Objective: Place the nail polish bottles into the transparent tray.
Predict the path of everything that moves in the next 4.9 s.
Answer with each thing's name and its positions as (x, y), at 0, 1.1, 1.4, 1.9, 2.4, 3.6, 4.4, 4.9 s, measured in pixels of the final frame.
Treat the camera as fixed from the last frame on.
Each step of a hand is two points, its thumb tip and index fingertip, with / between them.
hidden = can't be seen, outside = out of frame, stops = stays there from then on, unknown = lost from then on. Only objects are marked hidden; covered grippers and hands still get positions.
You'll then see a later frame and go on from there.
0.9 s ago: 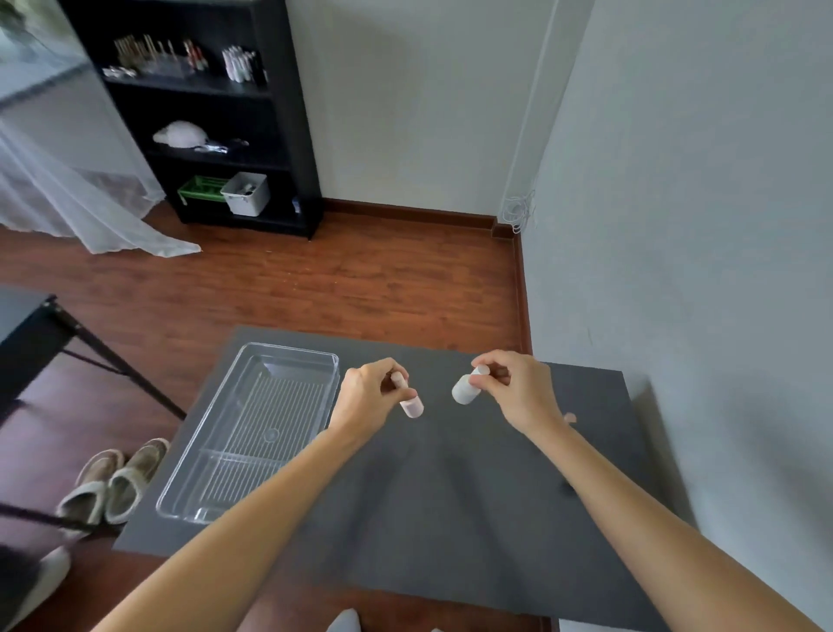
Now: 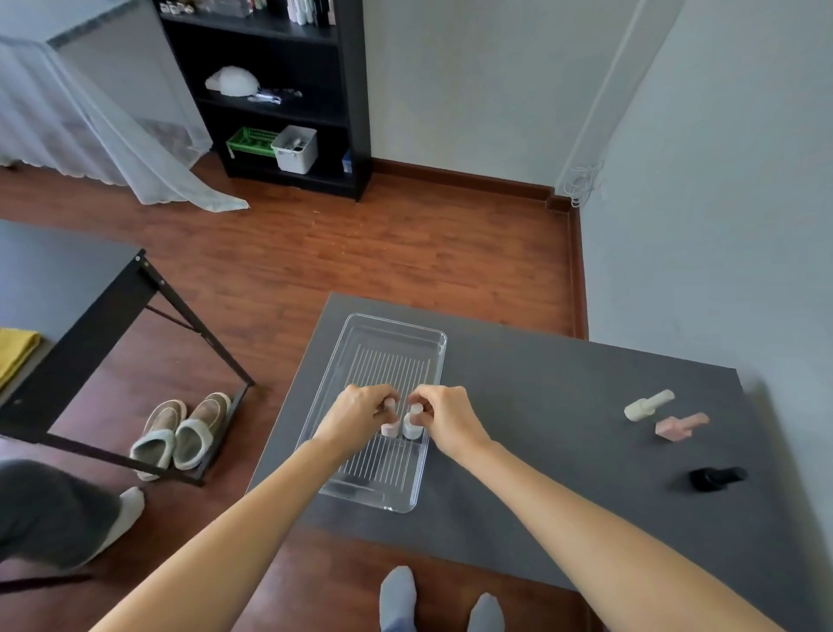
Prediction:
cream nail polish bottle: (646, 407) (646, 407) (645, 408) (643, 410) (489, 359) (352, 414) stops
black nail polish bottle: (715, 478) (715, 478) (715, 478) (696, 473) (542, 394) (373, 421) stops
left hand: (386, 410)/(393, 405) (649, 410)/(655, 370) (664, 406)/(676, 390) (646, 398)/(647, 396) (490, 353)/(486, 347) (351, 414)/(354, 405) (524, 411)/(523, 385) (539, 447)/(524, 415)
right hand: (423, 411)/(413, 407) (728, 456)/(731, 434) (735, 480)/(729, 454) (711, 477)/(707, 467) (560, 392)/(549, 382) (371, 416)/(372, 408) (649, 404)/(638, 405) (704, 429)/(693, 406)

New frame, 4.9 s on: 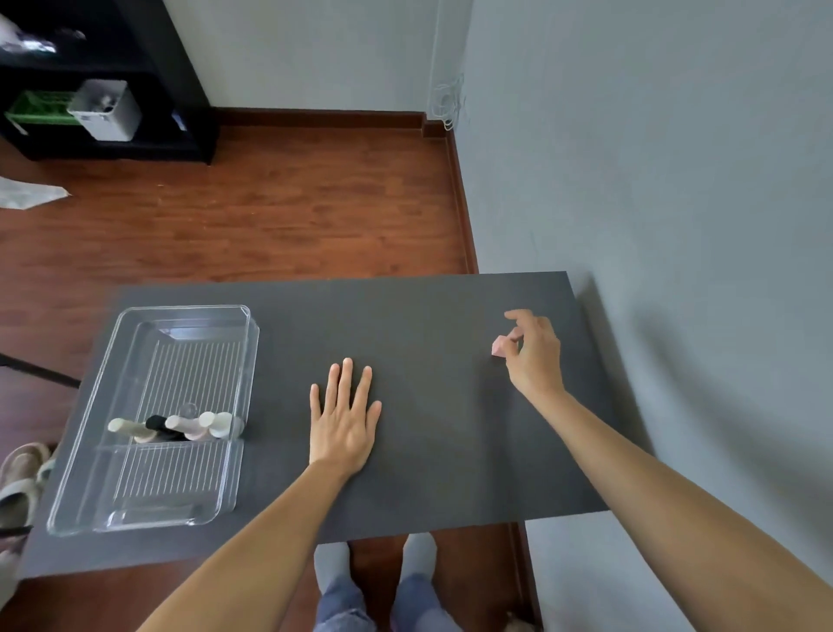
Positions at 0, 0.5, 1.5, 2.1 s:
square pink nail polish bottle: (504, 344) (477, 349) (147, 368) (118, 434)
left hand: (373, 401)/(362, 370) (373, 402)/(362, 369) (125, 508)/(130, 484) (124, 511)/(128, 477)
right hand: (519, 341)/(508, 320) (489, 340)/(486, 338) (125, 356)/(139, 354) (89, 428)/(102, 426)

